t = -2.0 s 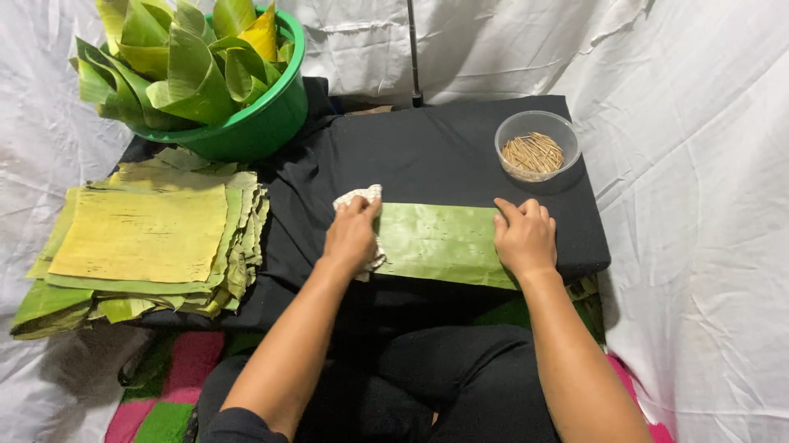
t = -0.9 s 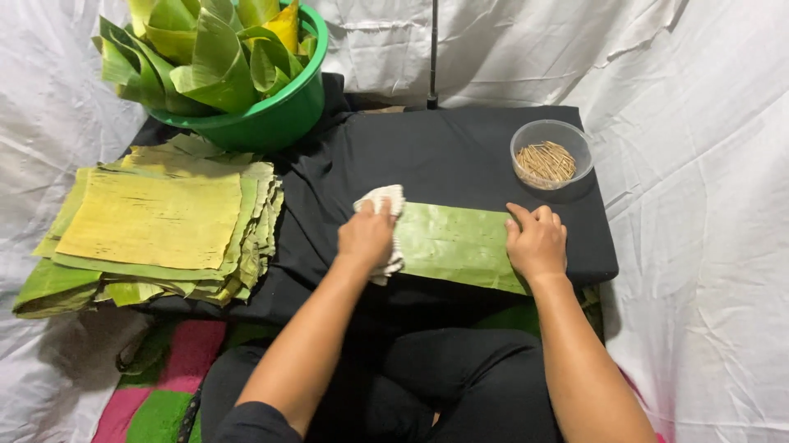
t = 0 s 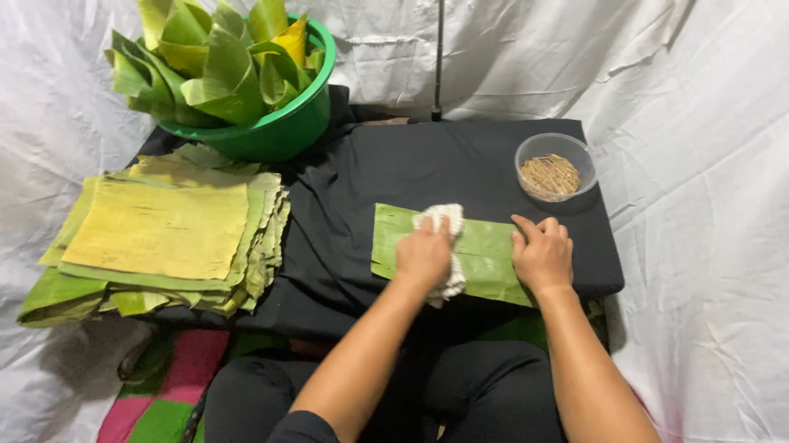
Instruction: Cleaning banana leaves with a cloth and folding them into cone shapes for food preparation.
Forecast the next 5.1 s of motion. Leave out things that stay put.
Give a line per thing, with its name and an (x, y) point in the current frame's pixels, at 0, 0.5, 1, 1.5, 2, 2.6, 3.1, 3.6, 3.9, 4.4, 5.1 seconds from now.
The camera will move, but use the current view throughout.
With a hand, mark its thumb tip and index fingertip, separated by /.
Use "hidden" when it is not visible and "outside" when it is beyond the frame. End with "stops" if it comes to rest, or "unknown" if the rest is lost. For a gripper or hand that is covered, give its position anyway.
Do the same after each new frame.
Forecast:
green banana leaf piece: (461, 255) (470, 257) (443, 249) (458, 252) (457, 250) (463, 253) (474, 254) (457, 251) (468, 253) (462, 252) (448, 247)
white checkered cloth: (444, 250) (442, 214) (489, 263) (370, 228) (469, 259) (411, 217) (444, 249) (364, 221) (445, 232) (416, 237) (492, 258)
left hand: (451, 238)/(444, 221) (448, 214)/(443, 191) (487, 245)/(481, 225) (369, 203)/(363, 189) (469, 247)/(473, 222) (410, 210)/(406, 180) (449, 239)/(446, 224) (360, 205)/(356, 187) (440, 226)/(450, 192) (413, 222)/(415, 203) (493, 242)/(496, 222)

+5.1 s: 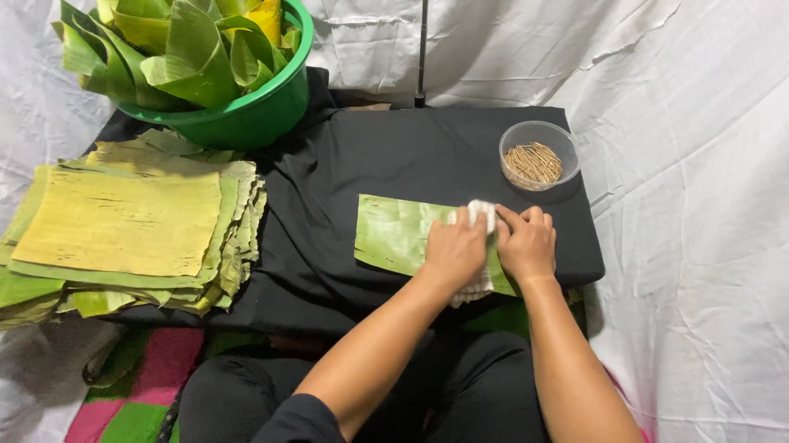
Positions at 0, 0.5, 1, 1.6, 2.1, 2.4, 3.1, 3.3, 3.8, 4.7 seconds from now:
green banana leaf piece: (432, 240) (441, 245) (426, 241) (440, 245) (443, 243) (452, 250) (470, 204) (463, 224) (450, 239) (451, 238)
white checkered cloth: (476, 251) (366, 230) (470, 247) (334, 240) (327, 240) (340, 243) (336, 251) (336, 251) (343, 232) (467, 248)
left hand: (477, 235)/(479, 214) (364, 217)/(365, 196) (469, 240)/(482, 207) (332, 221)/(331, 205) (335, 230)/(339, 203) (356, 238)/(363, 234) (343, 183)/(346, 187) (355, 206)/(353, 213) (354, 220)/(339, 197) (468, 232)/(469, 213)
right hand: (498, 224)/(498, 213) (495, 225)/(496, 214) (497, 226)/(498, 216) (498, 225)/(499, 213) (513, 308)/(504, 257) (546, 296)/(523, 277) (586, 211)/(605, 189) (550, 199)/(580, 181) (516, 232)/(520, 218) (509, 237)/(511, 221)

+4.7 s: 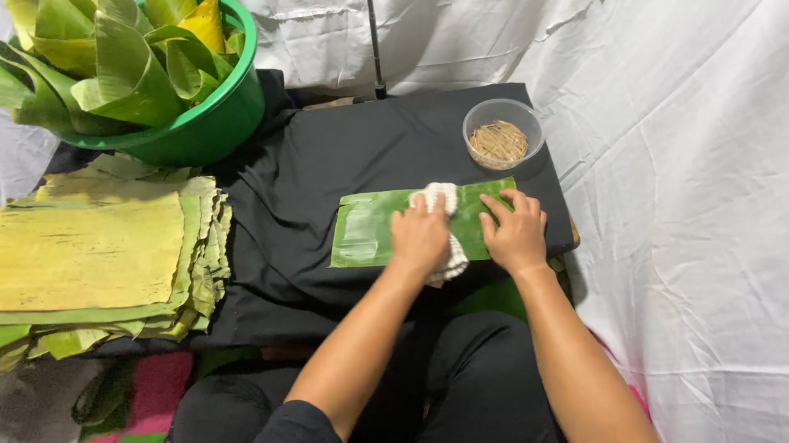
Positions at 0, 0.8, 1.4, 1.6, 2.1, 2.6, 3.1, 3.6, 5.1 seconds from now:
white checkered cloth: (440, 234) (434, 237) (341, 209) (451, 223) (373, 236) (459, 231) (362, 235) (437, 220) (366, 231)
left hand: (441, 217)/(440, 198) (440, 218)/(432, 198) (345, 187)/(332, 166) (458, 207)/(457, 178) (371, 224)/(371, 200) (460, 217)/(463, 187) (357, 223)/(356, 200) (440, 203)/(440, 174) (358, 218)/(357, 196)

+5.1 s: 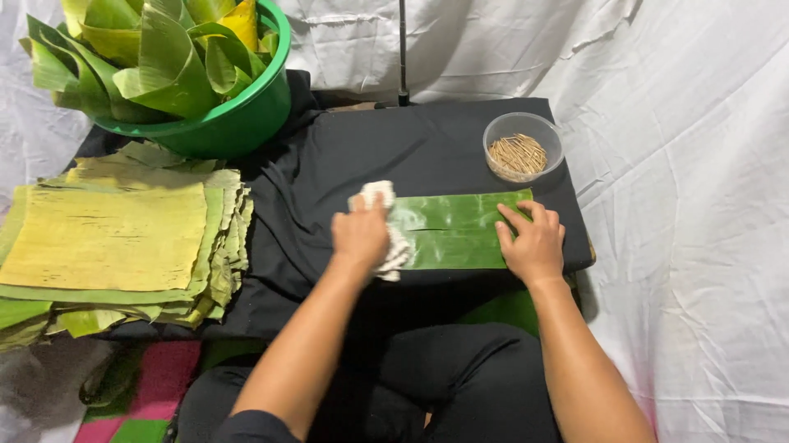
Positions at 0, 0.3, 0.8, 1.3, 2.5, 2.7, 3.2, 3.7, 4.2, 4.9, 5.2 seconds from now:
green banana leaf piece: (446, 230) (445, 230) (441, 230) (442, 230) (426, 234) (420, 233) (447, 230) stops
white checkered cloth: (386, 230) (367, 215) (449, 237) (378, 219) (511, 233) (505, 219) (423, 245) (521, 236) (438, 244) (403, 240) (428, 243)
left hand: (377, 218)/(377, 197) (366, 194)/(359, 174) (444, 222)/(448, 200) (372, 194)/(367, 173) (367, 230)/(366, 206) stops
right hand: (499, 224)/(501, 211) (499, 224)/(500, 211) (499, 224)/(499, 211) (500, 222)/(500, 209) (504, 226)/(507, 206) (511, 205)/(506, 187) (401, 223)/(398, 206) (531, 222)/(519, 199) (432, 230)/(414, 207) (375, 219)/(370, 204) (408, 231)/(399, 208)

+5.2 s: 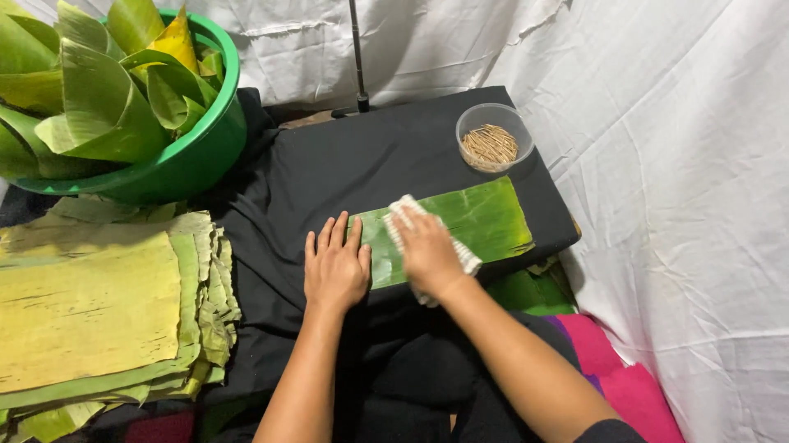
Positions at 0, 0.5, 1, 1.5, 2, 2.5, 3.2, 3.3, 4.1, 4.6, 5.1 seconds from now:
white checkered cloth: (428, 249) (505, 228) (447, 246) (490, 230) (468, 238) (464, 234) (524, 232) (526, 229) (545, 223) (578, 233) (578, 233)
left hand: (365, 248)/(357, 223) (366, 248)/(357, 223) (367, 248)/(358, 222) (368, 247)/(358, 223) (369, 247)/(359, 222) (369, 248)/(359, 222) (369, 249)/(359, 223) (369, 249)/(358, 223) (369, 247)/(359, 223) (360, 240)/(357, 216) (342, 258)/(360, 225)
right hand: (405, 240)/(391, 218) (504, 203)/(487, 192) (428, 231)/(410, 209) (478, 216)/(455, 191) (450, 223)/(428, 210) (450, 215)/(429, 200) (517, 205)/(500, 196) (516, 203)/(500, 191) (544, 204)/(523, 191) (456, 273)/(449, 241) (474, 239)/(466, 236)

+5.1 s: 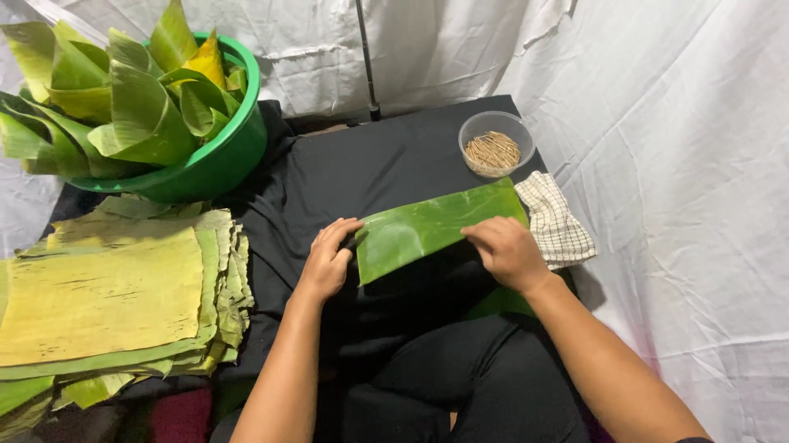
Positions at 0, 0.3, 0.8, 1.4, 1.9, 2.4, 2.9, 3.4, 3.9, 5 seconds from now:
green banana leaf piece: (436, 224) (428, 212) (414, 243) (417, 246) (414, 251) (403, 309) (436, 335) (436, 300) (421, 291) (435, 272)
left hand: (345, 254)/(362, 223) (368, 237)/(365, 228) (333, 247)/(333, 252) (323, 254)/(328, 250) (323, 249)/(325, 251) (402, 234)/(392, 246) (423, 258)/(437, 270) (404, 340)/(404, 309) (407, 354)/(402, 343) (428, 350)/(427, 319)
right hand: (470, 236)/(462, 234) (476, 197)/(470, 196) (485, 229)/(493, 215) (479, 221)/(496, 190) (480, 221)/(480, 216) (422, 318)/(412, 314) (438, 280)/(418, 295) (453, 288)/(434, 265) (453, 239)/(448, 240) (458, 277)/(443, 254)

